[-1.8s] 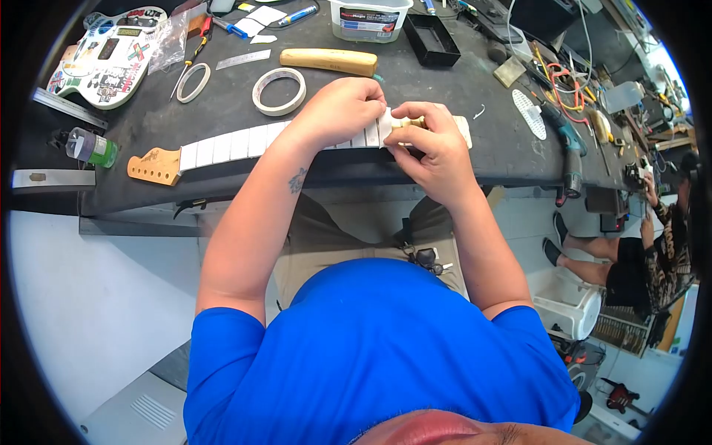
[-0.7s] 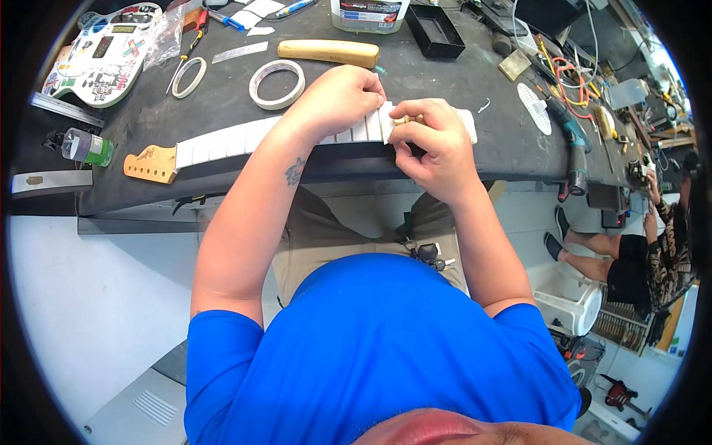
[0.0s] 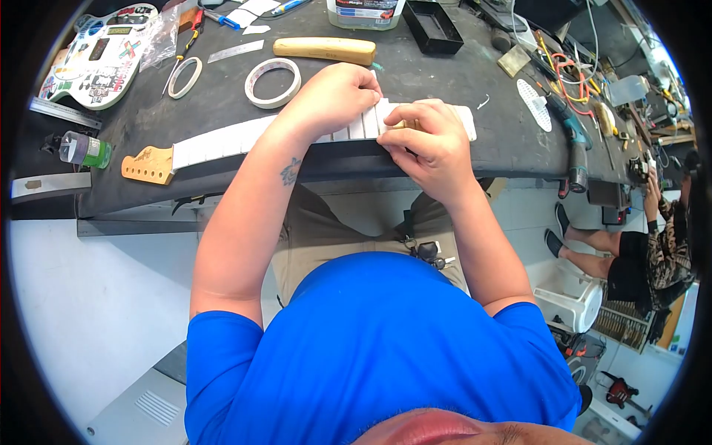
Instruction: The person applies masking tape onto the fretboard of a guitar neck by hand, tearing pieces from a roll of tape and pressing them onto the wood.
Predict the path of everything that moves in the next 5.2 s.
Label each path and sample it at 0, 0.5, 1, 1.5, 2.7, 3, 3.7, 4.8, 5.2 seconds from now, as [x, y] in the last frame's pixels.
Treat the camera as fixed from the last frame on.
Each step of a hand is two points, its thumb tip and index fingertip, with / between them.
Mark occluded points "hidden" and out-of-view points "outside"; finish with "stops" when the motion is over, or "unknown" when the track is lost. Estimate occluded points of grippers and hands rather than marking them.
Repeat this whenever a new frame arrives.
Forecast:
long snap-off knife blade: hidden hidden hidden hidden [373, 75] [373, 75] [350, 81] [366, 123] [370, 129]
left hand: [375, 98]/[375, 101] [373, 98]/[375, 101] [372, 99]/[371, 103] [372, 108]/[374, 80] [387, 158]/[385, 101] [385, 129]/[379, 91] [327, 85]/[326, 85] [368, 119]/[365, 113] [370, 125]/[366, 120]
right hand: [392, 146]/[388, 141] [390, 150]/[387, 140] [401, 153]/[395, 114] [419, 146]/[430, 106] [418, 146]/[429, 108] [417, 146]/[426, 109] [437, 148]/[437, 120] [458, 94]/[461, 94] [457, 94]/[458, 93]

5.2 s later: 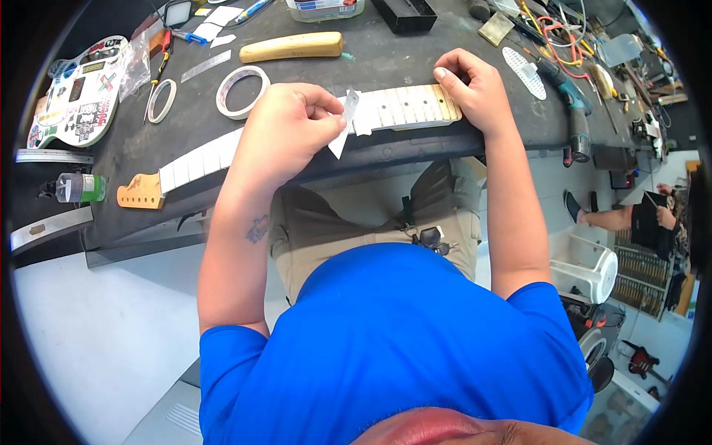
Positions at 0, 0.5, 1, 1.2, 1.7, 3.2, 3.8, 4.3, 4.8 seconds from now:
long snap-off knife blade: [344, 123] [337, 155] [347, 158] [356, 180] [311, 76] stops
thin sliver of masking tape: hidden hidden hidden hidden hidden [348, 84] [515, 59] [472, 83] [494, 80]
left hand: [340, 121]/[337, 115] [329, 148]/[329, 140] [340, 154]/[341, 147] [347, 180]/[350, 173] [348, 116]/[348, 106] [366, 137]/[346, 107] [369, 142]/[350, 99] [368, 142]/[351, 95] [235, 117]/[236, 108]
right hand: [434, 72]/[437, 70] [436, 71]/[439, 70] [435, 71]/[438, 69] [436, 70]/[439, 69] [437, 71]/[440, 69] [355, 58]/[363, 55] [495, 45]/[500, 43] [476, 96]/[475, 82] [498, 90]/[503, 90]

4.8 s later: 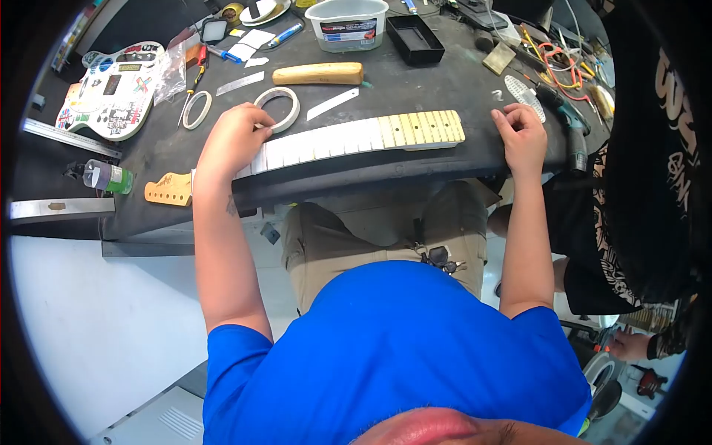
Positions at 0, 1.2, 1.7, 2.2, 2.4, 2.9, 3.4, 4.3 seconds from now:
wide roll of masking tape: [276, 109] [356, 123] [363, 123] [341, 116] [326, 119] [327, 117] [280, 107] [272, 112]
piece of white masking tape: hidden hidden hidden [386, 121] [375, 121] [367, 136] [428, 112] [386, 127]
left hand: [267, 131]/[268, 123] [360, 147]/[360, 138] [367, 151]/[369, 142] [351, 139]/[347, 136] [342, 136]/[337, 137] [340, 137]/[344, 133] [303, 100]/[303, 92] [378, 106]/[381, 111]
right hand: [498, 116]/[504, 115] [391, 116]/[397, 106] [386, 133]/[395, 124] [398, 128]/[403, 125] [400, 122]/[401, 114] [354, 132]/[357, 124] [471, 97]/[429, 86] [396, 154]/[391, 144]

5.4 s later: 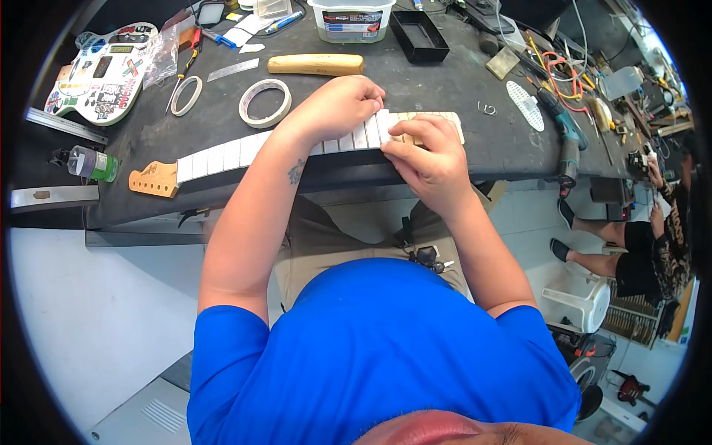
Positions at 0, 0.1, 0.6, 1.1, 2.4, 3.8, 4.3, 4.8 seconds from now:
long snap-off knife blade: [337, 94] [337, 94] [337, 94] [337, 94] [345, 92] [372, 130] [372, 131] [389, 171]
left hand: [377, 104]/[380, 99] [377, 104]/[379, 99] [374, 105]/[376, 101] [375, 168]/[385, 142] [347, 86]/[338, 79] [367, 119]/[361, 118] [367, 122]/[361, 120] [381, 174]/[376, 164]
right hand: [393, 153]/[390, 148] [392, 153]/[389, 147] [387, 164]/[388, 147] [402, 157]/[424, 115] [425, 155]/[442, 117] [447, 103]/[452, 103] stops

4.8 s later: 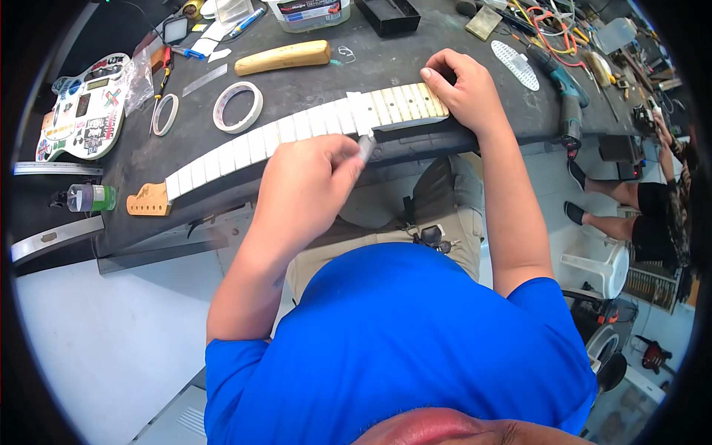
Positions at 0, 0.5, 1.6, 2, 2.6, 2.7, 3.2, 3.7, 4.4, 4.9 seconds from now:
long snap-off knife blade: [360, 158] [327, 76] stops
narrow strip of masking tape: hidden hidden [361, 83] [361, 43] [363, 90] [354, 93] [322, 122] [291, 132] [306, 127] [308, 125]
left hand: [356, 161]/[351, 151] [340, 106]/[336, 96] [362, 132]/[340, 99] [369, 139]/[355, 99] [346, 106]/[340, 80] [331, 95]/[334, 85] [317, 91]/[321, 93] [292, 105]/[293, 105] [301, 103]/[299, 105] [302, 103]/[300, 106]
right hand: [425, 72]/[432, 69] [439, 60]/[443, 59] [355, 66]/[362, 66] [355, 34]/[364, 36] [381, 77]/[386, 67] [372, 89]/[378, 78] [332, 142]/[334, 135] [307, 153]/[299, 150] [320, 152]/[309, 146] [321, 153]/[313, 149]

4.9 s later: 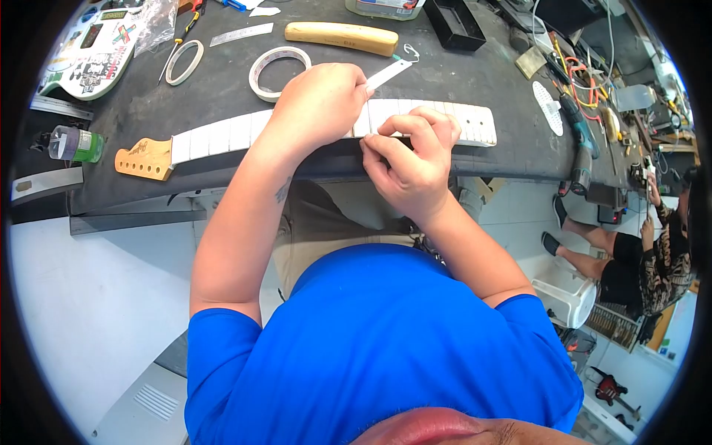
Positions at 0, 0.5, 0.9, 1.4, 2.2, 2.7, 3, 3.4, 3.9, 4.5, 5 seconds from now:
narrow strip of masking tape: [364, 117] [362, 118] [360, 119] [363, 119] [360, 118] [361, 118] [360, 119] [364, 124] [362, 128] [359, 121] [347, 122]
left hand: [362, 92]/[353, 94] [361, 90]/[354, 90] [359, 90]/[351, 89] [358, 90]/[351, 91] [358, 92]/[350, 93] [357, 99]/[361, 98] [360, 96]/[358, 97] [358, 95]/[349, 101] [361, 128]/[347, 108] [356, 140]/[358, 101] [346, 129]/[358, 87]
right hand: [372, 150]/[370, 144] [374, 152]/[379, 142] [372, 152]/[369, 142] [372, 152]/[370, 144] [372, 149]/[371, 148] [370, 151]/[376, 155] [370, 152]/[376, 156] [371, 165]/[375, 151] [430, 179]/[460, 163] [503, 137]/[522, 122] [506, 134]/[518, 121]

